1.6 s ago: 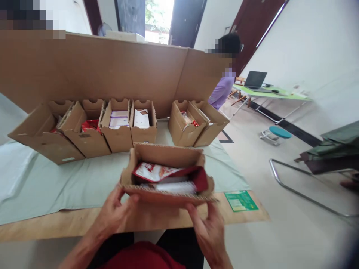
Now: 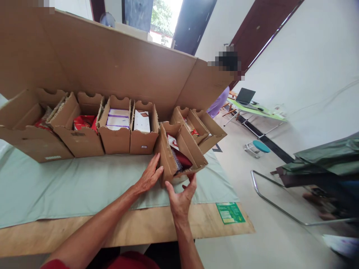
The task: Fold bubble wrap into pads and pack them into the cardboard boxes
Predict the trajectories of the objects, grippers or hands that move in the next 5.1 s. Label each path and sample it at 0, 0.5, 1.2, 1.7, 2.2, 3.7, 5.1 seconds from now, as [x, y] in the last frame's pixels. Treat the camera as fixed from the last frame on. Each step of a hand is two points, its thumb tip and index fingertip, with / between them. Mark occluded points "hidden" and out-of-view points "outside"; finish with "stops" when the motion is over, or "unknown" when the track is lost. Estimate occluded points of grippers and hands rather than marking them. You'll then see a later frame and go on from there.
cardboard box with dark red snack packets: [179, 155] [173, 143] [163, 122] stops
cardboard box with white carton: [144, 129] [144, 129] [143, 126] [162, 164] [187, 187] hidden [190, 154]
left hand: [162, 166]/[160, 153] [154, 161]/[153, 154] [157, 161]/[158, 157] [130, 194]/[130, 192] [157, 201]/[155, 180] [134, 212]/[144, 205] outside
right hand: [167, 179]/[193, 171] [161, 169]/[163, 162] [153, 146]/[155, 131] [188, 182]/[187, 183] [200, 215]/[201, 205] unknown

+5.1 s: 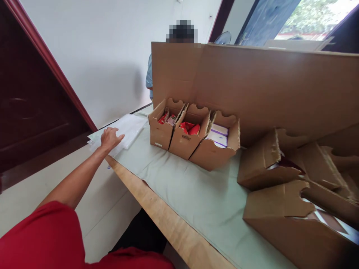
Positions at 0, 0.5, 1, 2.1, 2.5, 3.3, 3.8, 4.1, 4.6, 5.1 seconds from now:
bubble wrap sheet: [122, 132] [146, 161] [205, 231] [225, 232] [226, 234] outside [219, 261] [225, 268] [215, 257] [215, 257]

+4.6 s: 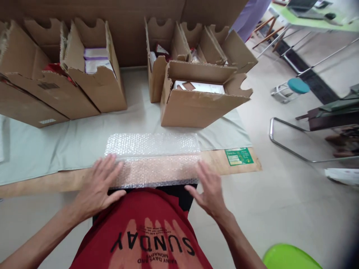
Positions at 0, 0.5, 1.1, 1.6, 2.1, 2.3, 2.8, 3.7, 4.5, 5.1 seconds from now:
bubble wrap sheet: [153, 159] [153, 159] [157, 164] [157, 165] [156, 166] [153, 160] [148, 157] [138, 136] [138, 138] [138, 146]
left hand: [121, 185]/[122, 161] [116, 197]/[119, 171] [112, 176]/[113, 174] [116, 164]/[112, 166] [110, 160]/[108, 159] [109, 124]/[111, 119] [139, 170]/[145, 168] [136, 156]/[134, 144] [131, 149]/[132, 145] [125, 153]/[127, 150]
right hand: [189, 181]/[198, 162] [202, 185]/[207, 167] [204, 168]/[201, 171] [201, 166]/[204, 160] [199, 165]/[202, 167] [187, 182]/[187, 168] [162, 186]/[164, 169] [146, 149]/[144, 138] [147, 149]/[145, 143] [142, 151]/[139, 146]

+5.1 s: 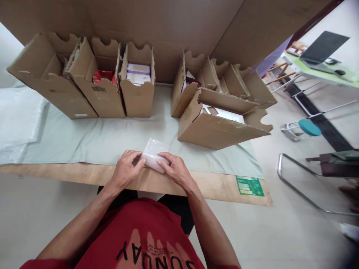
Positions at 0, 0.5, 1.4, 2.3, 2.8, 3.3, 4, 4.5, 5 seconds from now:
cardboard box with white carton: [222, 120] [222, 120] [222, 120] [222, 120] [222, 120] [222, 120] [227, 123] [218, 133] [221, 149]
bubble wrap sheet: [155, 155] [159, 153] [313, 129] [254, 93] [208, 104] [200, 105] [131, 150] stops
left hand: [144, 158]/[145, 156] [144, 160]/[142, 154] [202, 132]/[213, 117] [201, 122]/[207, 122] [196, 124]/[200, 125] [195, 124]/[200, 125] [199, 132]/[193, 108] [184, 147]/[173, 120] [177, 162]/[167, 132]
right hand: [159, 160]/[157, 155] [160, 158]/[156, 151] [312, 129]/[298, 125] [250, 91]/[254, 94] [206, 98]/[205, 101] [205, 108]/[203, 110] [279, 141]/[286, 137] [229, 156]/[229, 148] [232, 171]/[237, 157]

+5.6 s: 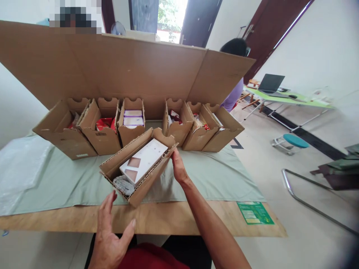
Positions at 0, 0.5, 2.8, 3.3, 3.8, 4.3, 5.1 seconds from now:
cardboard box with white carton: [140, 166] [141, 164] [158, 144] [158, 137] [156, 128] [157, 125] [159, 122]
left hand: [131, 214]/[111, 192] [137, 201]/[104, 178] [150, 182]/[141, 166] [147, 162]/[146, 158] [147, 147]/[145, 150] [146, 145]/[141, 137] [155, 130]/[156, 128]
right hand: [175, 150]/[165, 141] [171, 131]/[160, 134] [173, 151]/[166, 146] [174, 153]/[169, 153] [170, 157]/[168, 156] [178, 140]/[179, 132] [182, 131]/[182, 129]

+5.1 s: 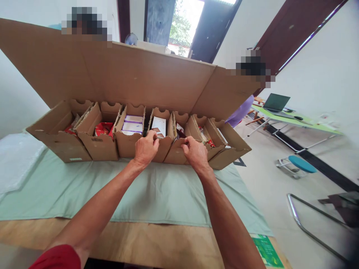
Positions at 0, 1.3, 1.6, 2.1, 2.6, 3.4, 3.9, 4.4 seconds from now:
cardboard box with white and purple packs: [132, 131] [132, 131] [128, 129] [121, 153] [153, 189] [206, 179] [192, 178] [192, 178]
bubble wrap sheet: hidden hidden hidden hidden hidden hidden outside [49, 195]
left hand: [155, 140]/[156, 138] [120, 162]/[124, 154] [120, 156]/[121, 145] [102, 168]/[102, 161] [115, 207]/[112, 178] [138, 203]/[140, 182] [8, 180]/[7, 174] [64, 217]/[79, 210]
right hand: [184, 145]/[184, 142] [108, 166]/[103, 165] [134, 141]/[134, 133] [134, 172]/[132, 176] [202, 238]/[209, 208] [204, 208]/[210, 200] unknown

